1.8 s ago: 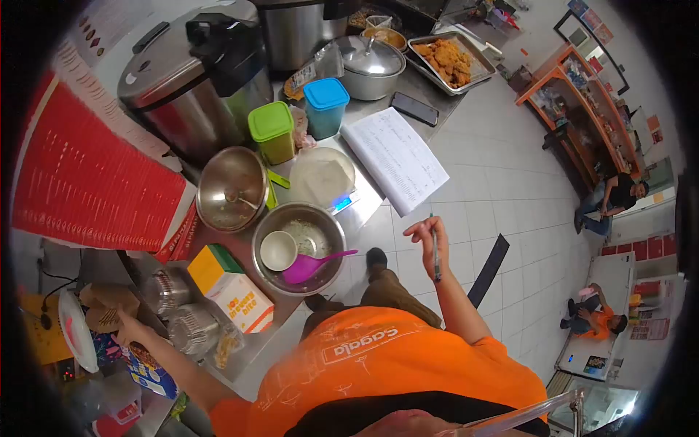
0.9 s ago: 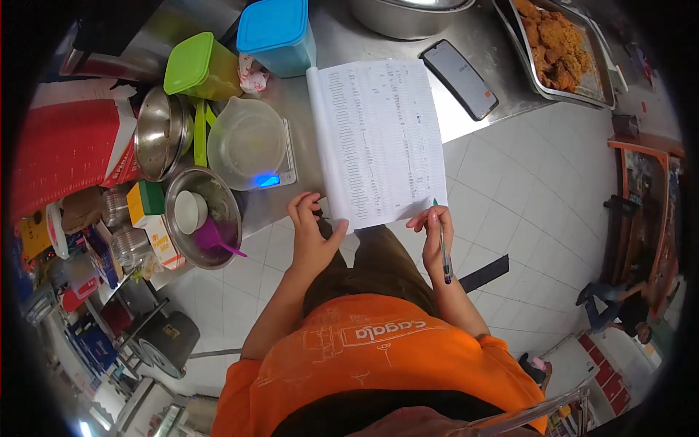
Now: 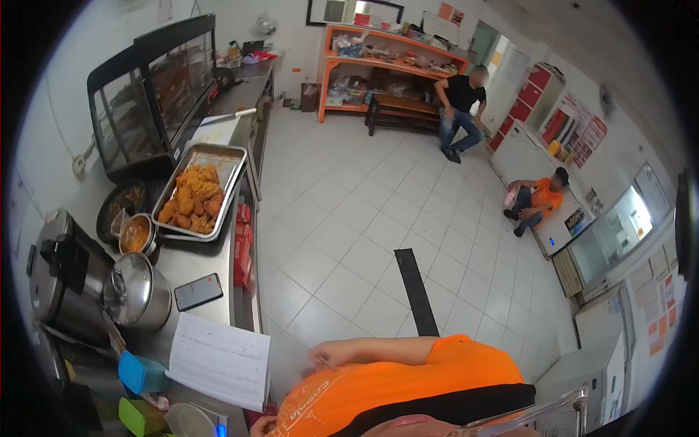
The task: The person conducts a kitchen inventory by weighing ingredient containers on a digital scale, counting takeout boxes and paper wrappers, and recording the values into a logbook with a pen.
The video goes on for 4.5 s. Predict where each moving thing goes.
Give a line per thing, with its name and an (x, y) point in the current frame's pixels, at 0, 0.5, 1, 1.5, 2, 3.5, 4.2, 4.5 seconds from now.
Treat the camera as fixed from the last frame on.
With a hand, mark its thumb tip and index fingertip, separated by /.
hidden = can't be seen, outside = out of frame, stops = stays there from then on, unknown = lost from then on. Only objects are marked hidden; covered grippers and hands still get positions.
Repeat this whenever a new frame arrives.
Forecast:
clear ballpoint pen with green tip: (325, 364) (316, 385) (303, 390) (289, 381) (258, 371) (239, 373) (241, 374) (233, 373)
left hand: (282, 418)/(275, 412) (273, 428)/(268, 422) outside/(272, 434) outside (254, 426)/(251, 426) (245, 400)/(232, 403) stops
right hand: (324, 375)/(321, 365) (316, 399)/(313, 385) (318, 398)/(306, 388) (291, 399)/(283, 395) (243, 376)/(240, 375) (224, 383)/(223, 379) (225, 381)/(225, 377) (218, 380)/(218, 377)

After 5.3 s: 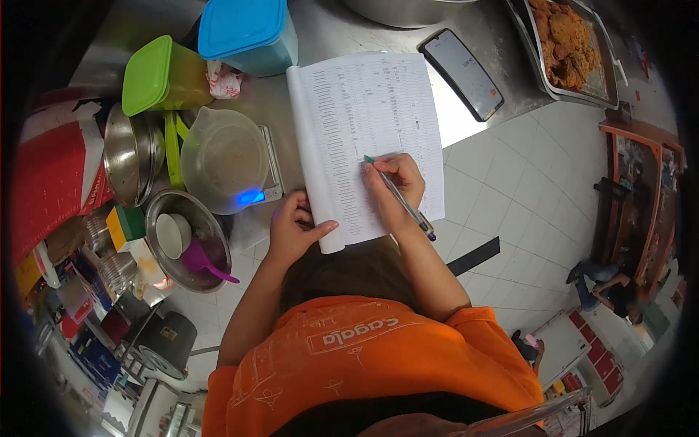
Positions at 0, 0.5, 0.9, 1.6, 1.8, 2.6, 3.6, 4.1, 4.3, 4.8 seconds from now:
clear ballpoint pen with green tip: (401, 199) (436, 192) (450, 187) (472, 207) (423, 238) (119, 317) (142, 327) (140, 321) (140, 318) (137, 314)
left hand: (334, 224)/(315, 201) (334, 224)/(314, 201) (333, 224)/(314, 201) (333, 224)/(313, 201) (328, 249)/(315, 216) (112, 289)/(108, 276) (108, 227)/(101, 209) (108, 227)/(99, 208) (109, 227)/(99, 208) (101, 235)/(87, 216)
right hand: (370, 169)/(379, 171) (409, 159)/(418, 162) (423, 154)/(432, 159) (429, 175)/(439, 181) (361, 224)/(369, 225) (102, 311)/(111, 299) (120, 311)/(131, 296) (118, 305)/(130, 290) (118, 302)/(129, 288) (114, 299)/(127, 284)

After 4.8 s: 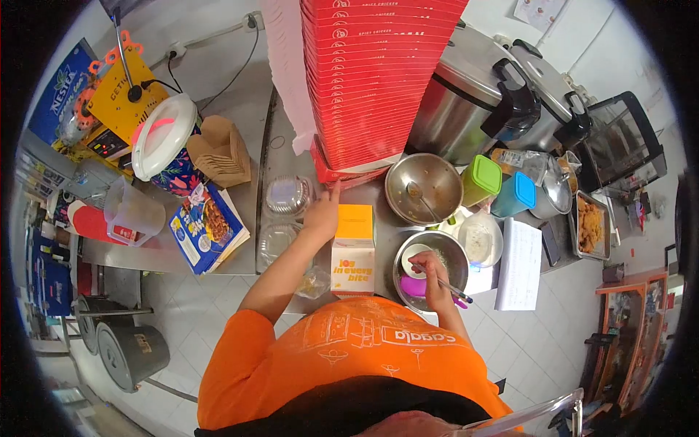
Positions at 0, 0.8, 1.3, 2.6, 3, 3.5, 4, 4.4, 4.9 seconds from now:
left hand: (333, 209)/(335, 182) (335, 197)/(341, 170) (336, 195)/(340, 166) (334, 192)/(337, 154) unknown

